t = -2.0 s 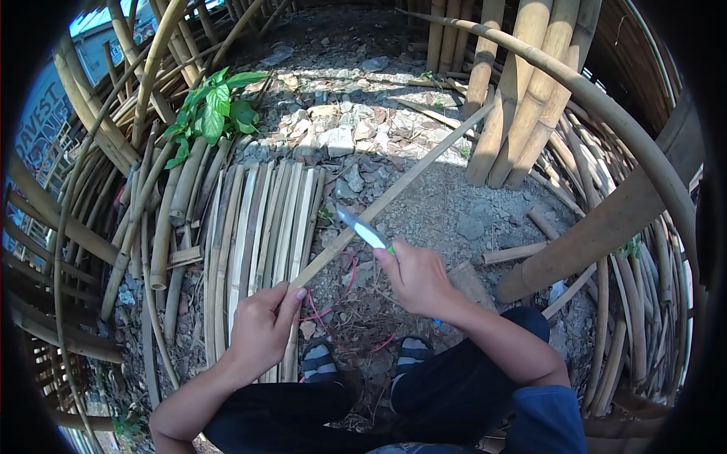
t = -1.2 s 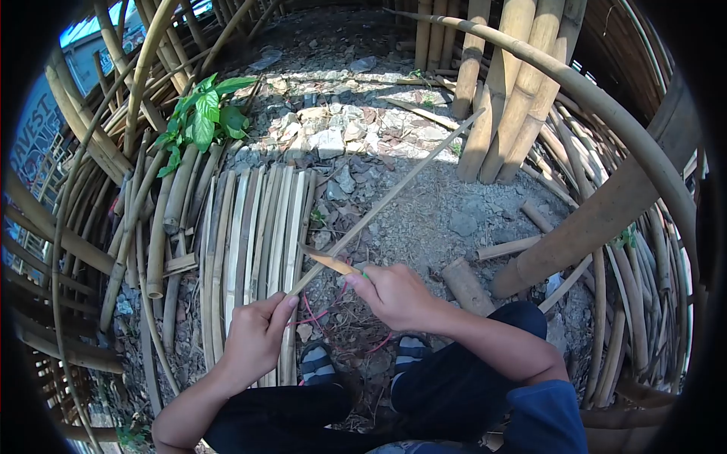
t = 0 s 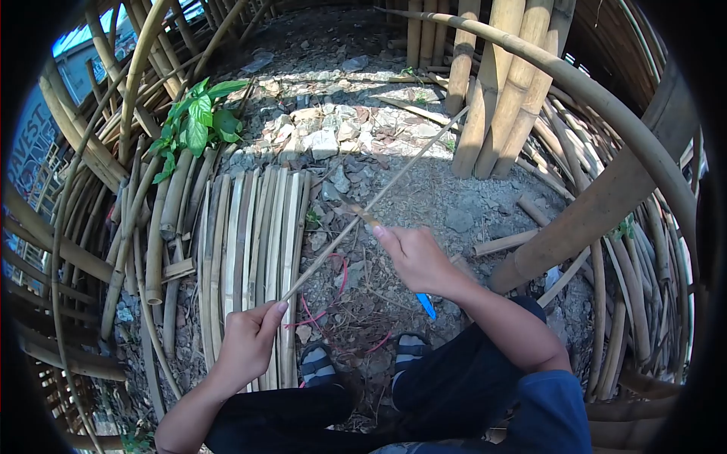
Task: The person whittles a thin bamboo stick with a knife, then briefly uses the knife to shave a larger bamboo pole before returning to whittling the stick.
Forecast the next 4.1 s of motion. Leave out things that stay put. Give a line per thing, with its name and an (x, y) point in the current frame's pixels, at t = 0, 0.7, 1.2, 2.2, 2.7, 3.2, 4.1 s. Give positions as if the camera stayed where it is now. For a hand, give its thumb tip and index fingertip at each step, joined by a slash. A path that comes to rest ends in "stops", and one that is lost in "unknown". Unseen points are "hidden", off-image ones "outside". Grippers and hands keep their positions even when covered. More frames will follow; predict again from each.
knife with green handle: (370, 220) (397, 198) (375, 221) (344, 265) (342, 264) (396, 196) (395, 197)
left hand: (283, 305)/(282, 326) (275, 303)/(275, 325) (279, 306)/(277, 329) (281, 311)/(273, 333) (283, 310)/(286, 330) (278, 308)/(280, 333) (275, 311)/(268, 334)
right hand: (378, 226)/(391, 250) (395, 205)/(410, 230) (377, 228)/(391, 250) (350, 272)/(374, 286) (347, 271)/(371, 283) (396, 208)/(412, 228) (399, 203)/(408, 230)

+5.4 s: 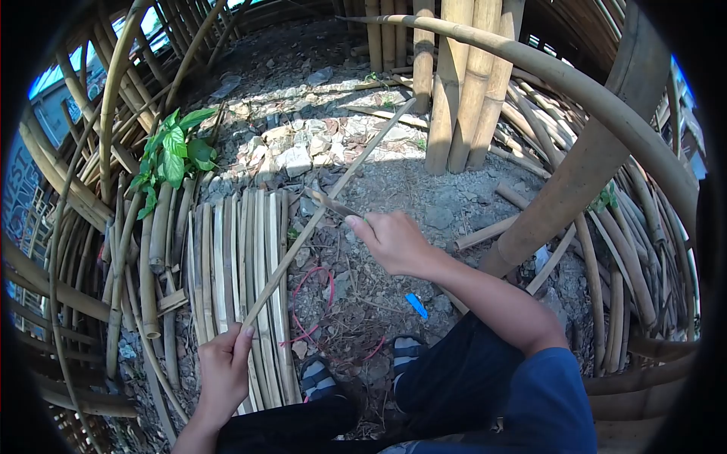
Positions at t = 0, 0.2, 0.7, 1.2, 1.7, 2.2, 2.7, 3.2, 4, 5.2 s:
thin bamboo stick: (323, 210) (326, 215) (329, 219) (329, 227) (337, 238) (342, 241) (345, 220) (346, 230) (349, 237) (343, 235)
knife with green handle: (345, 212) (383, 167) (395, 161) (412, 152) (431, 145) (419, 164) (422, 165) (399, 183) (411, 182) (394, 198)
left hand: (247, 329)/(245, 348) (246, 338)/(243, 357) (246, 341)/(241, 364) (246, 346)/(241, 368) (252, 351)/(247, 371) (257, 349)/(259, 365) (251, 342)/(258, 362) (248, 349)/(259, 373) (251, 351)/(258, 373) (263, 327)/(276, 355)
right hand: (350, 219)/(372, 237) (379, 181)/(393, 203) (394, 169)/(411, 193) (410, 157)/(425, 184) (428, 146)/(439, 174) (428, 166)/(440, 189) (427, 170)/(432, 196) (409, 184)/(418, 202) (417, 189)/(426, 205) (382, 214)/(400, 223)

